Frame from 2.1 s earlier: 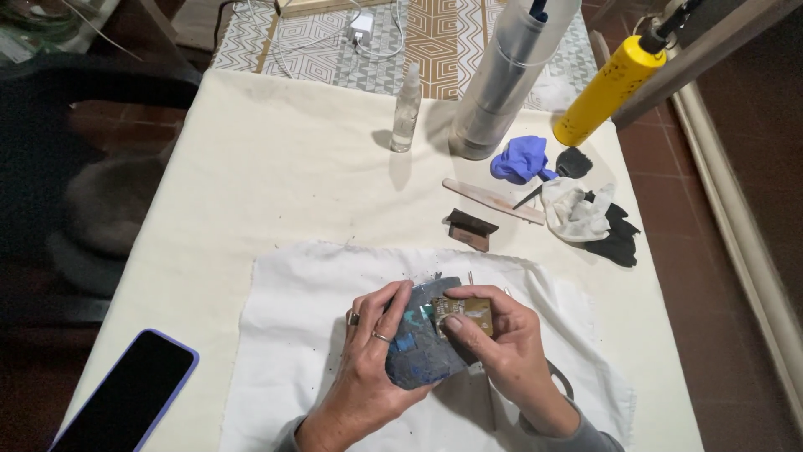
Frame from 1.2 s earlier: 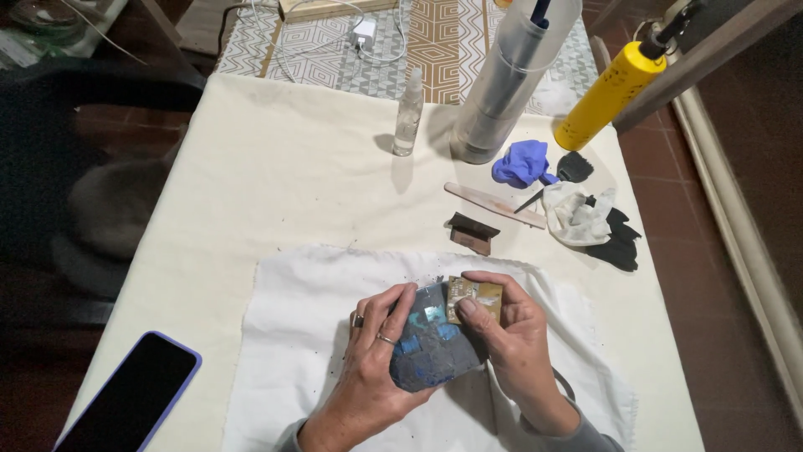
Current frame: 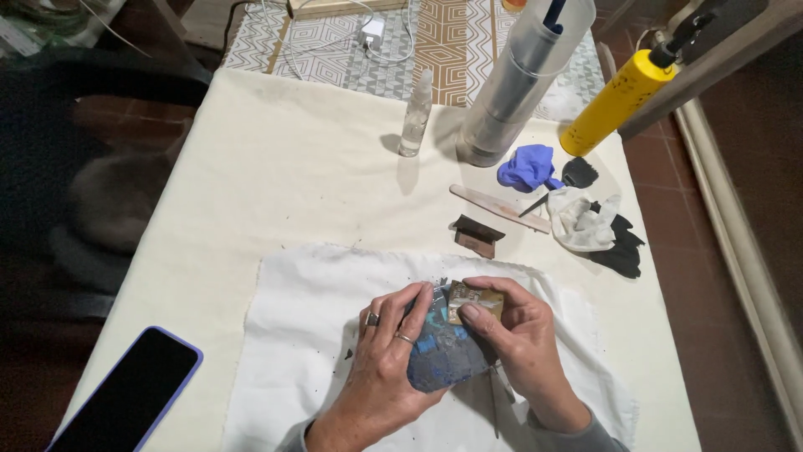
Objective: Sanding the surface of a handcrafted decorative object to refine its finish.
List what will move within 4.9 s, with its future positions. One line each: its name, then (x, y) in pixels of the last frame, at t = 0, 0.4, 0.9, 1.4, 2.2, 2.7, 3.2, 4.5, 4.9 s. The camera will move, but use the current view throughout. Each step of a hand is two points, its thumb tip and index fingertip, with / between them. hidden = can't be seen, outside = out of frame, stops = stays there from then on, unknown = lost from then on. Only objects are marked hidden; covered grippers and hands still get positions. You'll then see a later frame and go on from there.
gray and blue mosaic pot: (444, 336) (444, 337) (444, 338) (444, 339) (443, 338) (440, 339) (390, 315) (431, 336) (430, 337)
small gold card scraper: (476, 305) (473, 305) (476, 298) (481, 298) (476, 298) (484, 298) (559, 257) (471, 311) (472, 310)
left hand: (451, 375)/(432, 286) (453, 378)/(433, 286) (453, 379)/(433, 287) (452, 380)/(433, 286) (450, 380)/(432, 285) (440, 390)/(405, 274) (387, 346)/(446, 262) (431, 382)/(419, 277) (432, 383)/(418, 278)
right hand: (467, 313)/(465, 282) (463, 316)/(463, 280) (465, 311)/(468, 276) (471, 307)/(472, 274) (468, 306)/(467, 272) (476, 307)/(474, 271) (556, 268)/(561, 228) (462, 322)/(468, 289) (465, 320)/(469, 288)

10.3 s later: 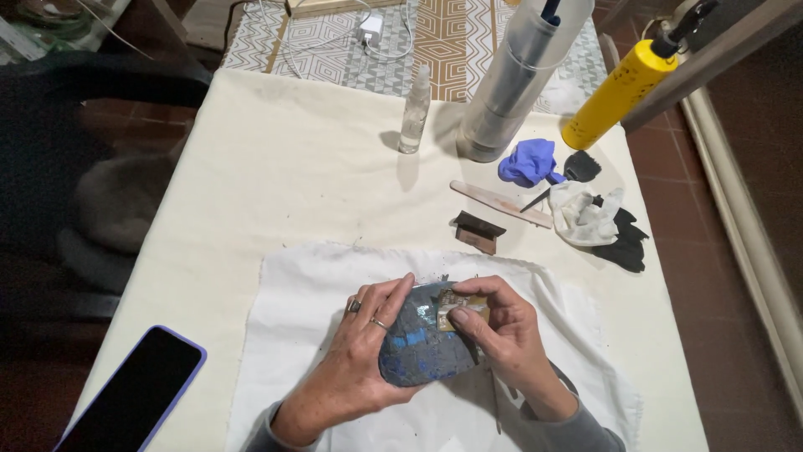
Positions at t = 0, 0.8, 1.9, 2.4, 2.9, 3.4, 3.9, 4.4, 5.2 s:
small gold card scraper: (462, 313) (465, 316) (467, 315) (459, 311) (463, 311) (457, 319) (455, 315) (525, 269) (478, 300)
right hand: (456, 317)/(456, 290) (459, 320)/(456, 294) (461, 319)/(457, 294) (451, 319)/(452, 288) (454, 317)/(453, 286) (448, 325)/(445, 296) (445, 324)/(446, 291) (520, 277)/(525, 244) (472, 306)/(467, 273)

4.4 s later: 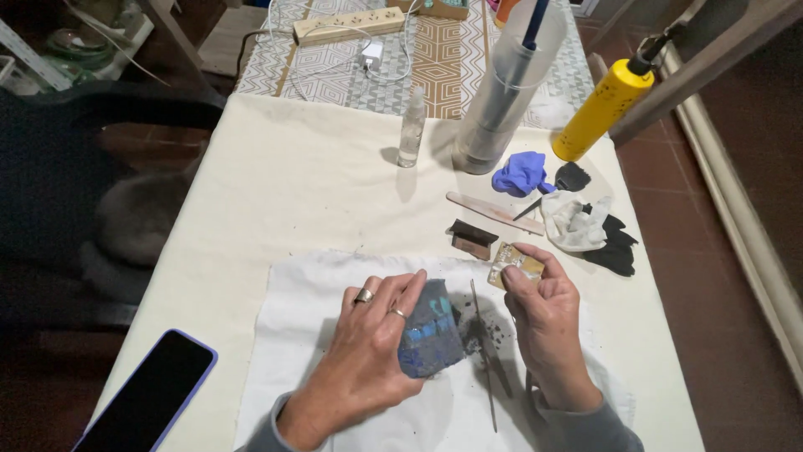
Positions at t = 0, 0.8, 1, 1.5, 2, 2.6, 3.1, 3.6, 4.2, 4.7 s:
small gold card scraper: (516, 267) (471, 298) (460, 305) (453, 316) (454, 314) (454, 315) (466, 312) (467, 308) (464, 306) (471, 296)
left hand: (431, 370)/(421, 274) (436, 378)/(402, 269) (431, 381)/(411, 277) stops
right hand: (511, 275)/(516, 245) (466, 303)/(461, 273) (454, 312)/(448, 282) (445, 325)/(440, 295) (446, 320)/(440, 293) (447, 323)/(440, 294) (459, 317)/(452, 292) (461, 311)/(453, 286) (458, 311)/(452, 285) (466, 299)/(461, 268)

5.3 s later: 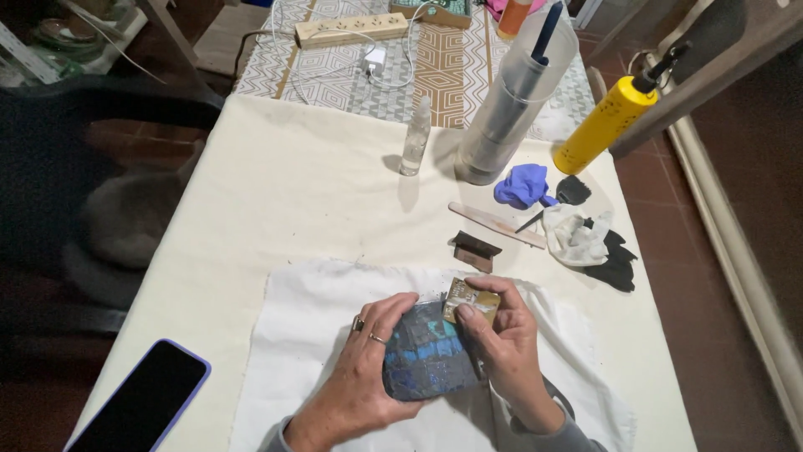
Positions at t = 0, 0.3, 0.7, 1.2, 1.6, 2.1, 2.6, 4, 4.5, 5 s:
small gold card scraper: (472, 305) (471, 307) (472, 307) (470, 306) (467, 316) (466, 311) (470, 307) (460, 320) (459, 310) (465, 314)
right hand: (463, 313)/(468, 280) (458, 316)/(467, 287) (459, 316)/(468, 286) (460, 315)/(466, 281) (458, 323)/(458, 293) (456, 319)/(460, 291) (460, 315)/(463, 284) (449, 327)/(450, 298) (448, 319)/(454, 285) (456, 321)/(458, 289)

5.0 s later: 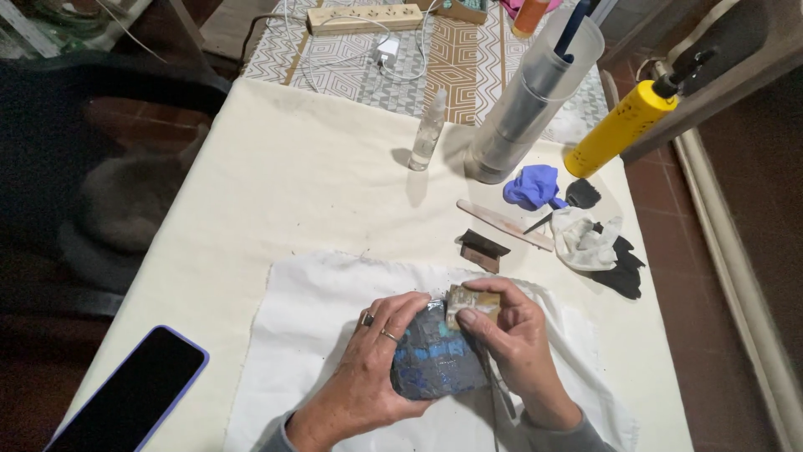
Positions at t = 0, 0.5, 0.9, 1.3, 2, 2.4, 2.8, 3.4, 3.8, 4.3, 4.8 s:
small gold card scraper: (473, 310) (467, 314) (467, 309) (468, 309) (474, 315) (471, 305) (478, 308) (476, 312) (471, 319) (467, 319) (542, 264)
left hand: (441, 399)/(431, 295) (436, 398)/(429, 295) (436, 398)/(429, 294) (435, 396)/(431, 295) (437, 398)/(427, 296) (439, 400)/(430, 296) (435, 398)/(428, 296) (437, 399)/(428, 296) (434, 400)/(427, 297) (435, 397)/(428, 295) (438, 397)/(438, 274)
right hand: (464, 317)/(467, 284) (459, 323)/(457, 292) (459, 319)/(458, 287) (458, 320)/(457, 287) (465, 320)/(462, 290) (459, 314)/(467, 282) (460, 316)/(472, 287) (463, 318)/(467, 292) (458, 327)/(460, 298) (456, 328)/(456, 297) (535, 274)/(543, 238)

